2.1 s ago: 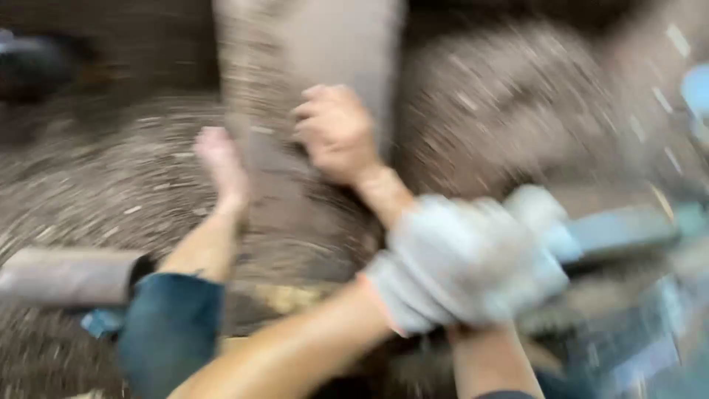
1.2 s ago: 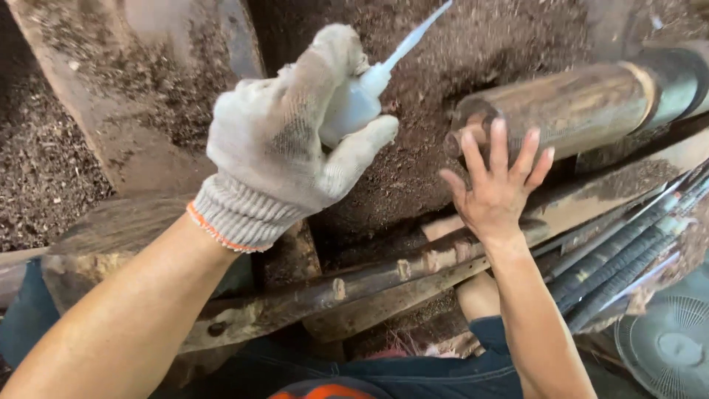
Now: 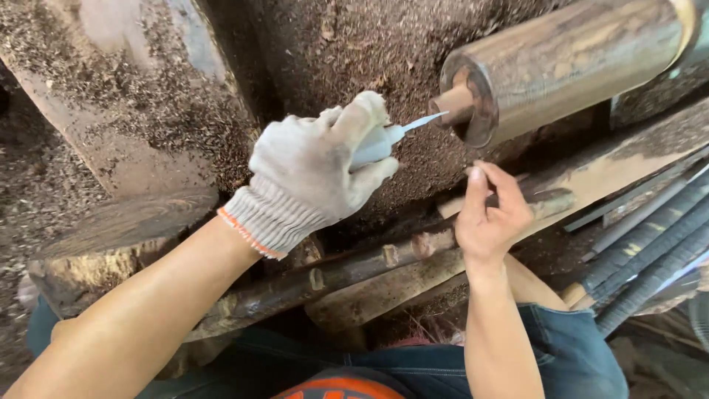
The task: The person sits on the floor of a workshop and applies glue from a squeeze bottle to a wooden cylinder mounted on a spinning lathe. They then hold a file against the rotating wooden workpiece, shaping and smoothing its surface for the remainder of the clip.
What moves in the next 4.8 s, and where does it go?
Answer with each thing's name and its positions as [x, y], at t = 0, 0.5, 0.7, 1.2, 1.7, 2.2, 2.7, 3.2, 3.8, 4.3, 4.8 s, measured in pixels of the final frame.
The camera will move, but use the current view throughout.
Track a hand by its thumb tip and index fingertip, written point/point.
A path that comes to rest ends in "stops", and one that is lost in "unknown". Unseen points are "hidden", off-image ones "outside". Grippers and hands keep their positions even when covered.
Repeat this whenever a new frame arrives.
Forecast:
white squeeze glue bottle with long nozzle: [374, 144] [402, 144] [402, 144] [413, 143] [377, 193] [305, 204] [310, 62] [338, 99] [350, 107] [368, 107] [403, 117]
wooden cylinder workpiece with end stub: [565, 67] [565, 67] [565, 67] [565, 67] [565, 67] [565, 67] [575, 37] [589, 54] [572, 54] [576, 57] [526, 48]
left hand: [394, 163]/[372, 120] [421, 162]/[404, 115] [421, 159]/[399, 116] [428, 158]/[406, 112] [385, 215]/[374, 154] [273, 155]/[219, 95] [338, 85]/[264, 5] [366, 127]/[319, 27] [380, 135]/[345, 47] [395, 133]/[370, 78] [416, 137]/[392, 95]
right hand: [481, 171]/[485, 161] [479, 174]/[480, 164] [479, 171]/[480, 163] [484, 173]/[483, 165] [331, 101]/[331, 78] [123, 66]/[121, 29] [347, 128]/[349, 87] [450, 103]/[455, 91] [451, 90]/[503, 58] [455, 85]/[530, 53] [531, 148]/[527, 143]

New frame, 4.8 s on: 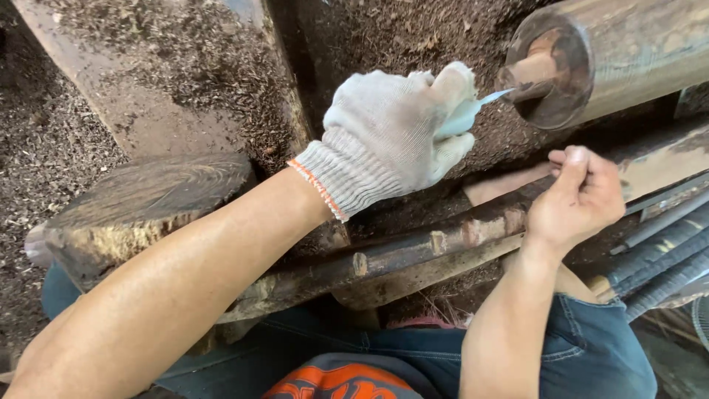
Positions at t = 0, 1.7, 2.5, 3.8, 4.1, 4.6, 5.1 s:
white squeeze glue bottle with long nozzle: [459, 117] [456, 114] [464, 109] [441, 126] [455, 105] [507, 106] [372, 26]
wooden cylinder workpiece with end stub: [620, 50] [593, 72] [567, 72] hidden [464, 79] [464, 79] [589, 35]
left hand: [471, 140]/[449, 92] [469, 131]/[448, 87] [473, 128]/[456, 86] [451, 144]/[438, 85] [433, 122]/[426, 77] [368, 49]/outside [392, 44]/outside
right hand: [581, 155]/[576, 150] [595, 75]/[629, 37] [604, 52]/[604, 32] unknown

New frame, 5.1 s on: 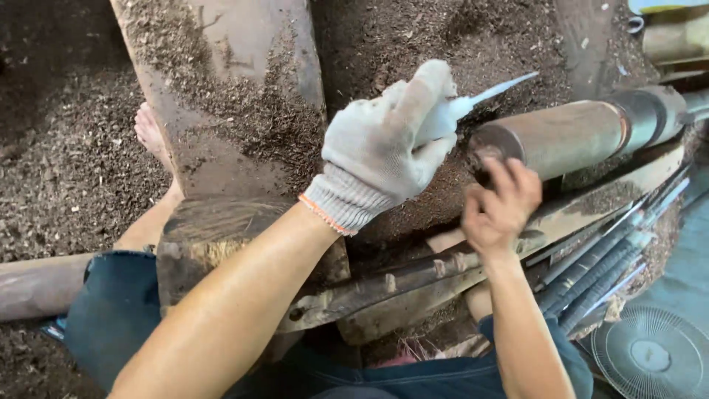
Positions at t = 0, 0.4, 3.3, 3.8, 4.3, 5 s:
white squeeze glue bottle with long nozzle: [442, 119] [448, 127] [448, 185] [455, 187] [454, 187] [452, 193]
wooden cylinder workpiece with end stub: [551, 140] [577, 152] [527, 170] [520, 166] [511, 174] [512, 175]
left hand: [448, 131]/[441, 78] [460, 143]/[457, 87] [451, 196]/[442, 167] [459, 203]/[455, 169] [458, 205]/[461, 165] [457, 208]/[460, 171]
right hand: [466, 187]/[466, 185] [481, 170]/[521, 152] unknown

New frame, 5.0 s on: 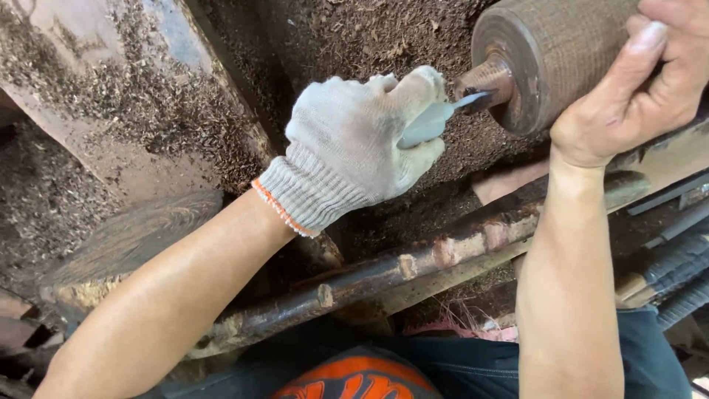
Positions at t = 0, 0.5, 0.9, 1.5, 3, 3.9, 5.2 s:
white squeeze glue bottle with long nozzle: [427, 124] [419, 132] [367, 188] [391, 122] [557, 263] outside outside
wooden cylinder workpiece with end stub: [559, 53] [555, 61] [546, 52] [555, 39] outside [590, 15] outside
left hand: [442, 147]/[431, 85] [436, 146]/[411, 100] [395, 210]/[375, 153] [414, 146]/[389, 92] [574, 298]/[596, 258] [545, 53]/outside [373, 121]/[333, 117]
right hand: [651, 30]/[630, 24] [655, 16]/[636, 33] outside outside [520, 261]/[534, 229] outside outside

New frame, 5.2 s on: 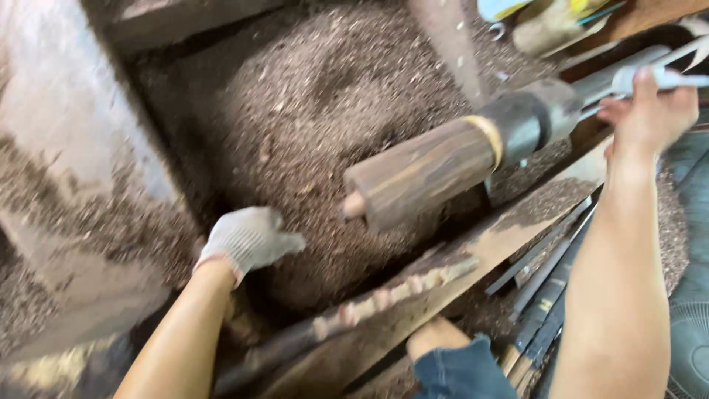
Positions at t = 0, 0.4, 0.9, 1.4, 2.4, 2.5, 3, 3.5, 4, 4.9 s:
white squeeze glue bottle with long nozzle: [642, 80] [649, 19] hidden hidden hidden hidden hidden hidden hidden hidden
wooden cylinder workpiece with end stub: [421, 172] [421, 172] [388, 154] [390, 169] [452, 167] stops
notched wooden tool-rest bar with holes: [305, 336] [305, 336] [305, 336] [305, 336] [272, 368] [273, 381] outside [332, 361] [322, 344] [300, 329]
long turning tool with black-wrapped handle: hidden hidden [558, 308] [558, 308] [535, 298] [532, 301] [592, 348] outside outside outside
left hand: [304, 245]/[273, 242] [302, 248]/[272, 229] [384, 235]/[360, 167] [376, 239]/[367, 170] [277, 334]/[264, 318] [280, 338]/[265, 327] [313, 367]/[292, 369] [393, 343]/[368, 313] [379, 319]/[390, 291] [402, 312]/[404, 291]
right hand: [640, 76]/[650, 72] [632, 15]/[654, 5] unknown

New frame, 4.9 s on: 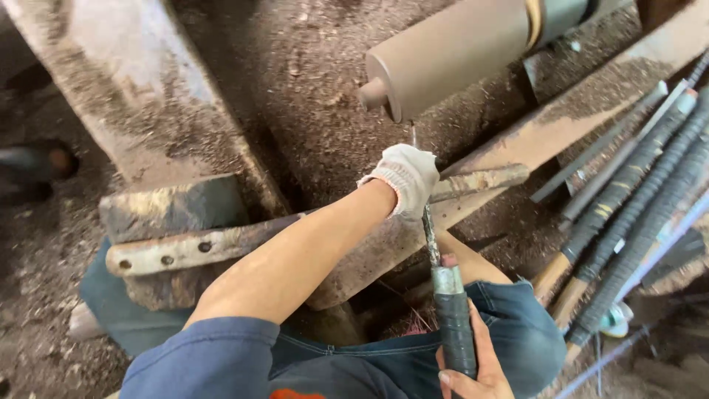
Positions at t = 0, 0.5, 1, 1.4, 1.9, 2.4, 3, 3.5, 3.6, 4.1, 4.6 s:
notched wooden tool-rest bar with holes: [310, 219] [319, 217] [320, 216] [316, 217] [321, 218] [325, 219] [328, 216] [310, 222] [308, 222] [313, 218] [324, 219]
long turning tool with black-wrapped handle: [448, 288] [460, 283] [459, 282] [450, 284] [460, 280] [473, 278] [477, 273] [454, 284] [450, 284] [454, 284] [473, 278]
left hand: [413, 209]/[414, 190] [412, 202]/[408, 187] [414, 203]/[411, 177] [415, 207]/[418, 181] [416, 201]/[411, 177] [417, 202]/[412, 184] [421, 203]/[410, 181] [415, 201]/[415, 174] [413, 205]/[413, 177] [416, 201]/[413, 183] [419, 201]/[415, 185]
right hand: [442, 378]/[467, 296] [463, 366]/[479, 291] [462, 372]/[476, 290] [438, 364]/[468, 290] [461, 369]/[482, 289] [486, 364]/[492, 283] [494, 357]/[493, 274] [451, 366]/[472, 289] [443, 365]/[468, 291] [449, 367]/[473, 291] [484, 361]/[490, 283]

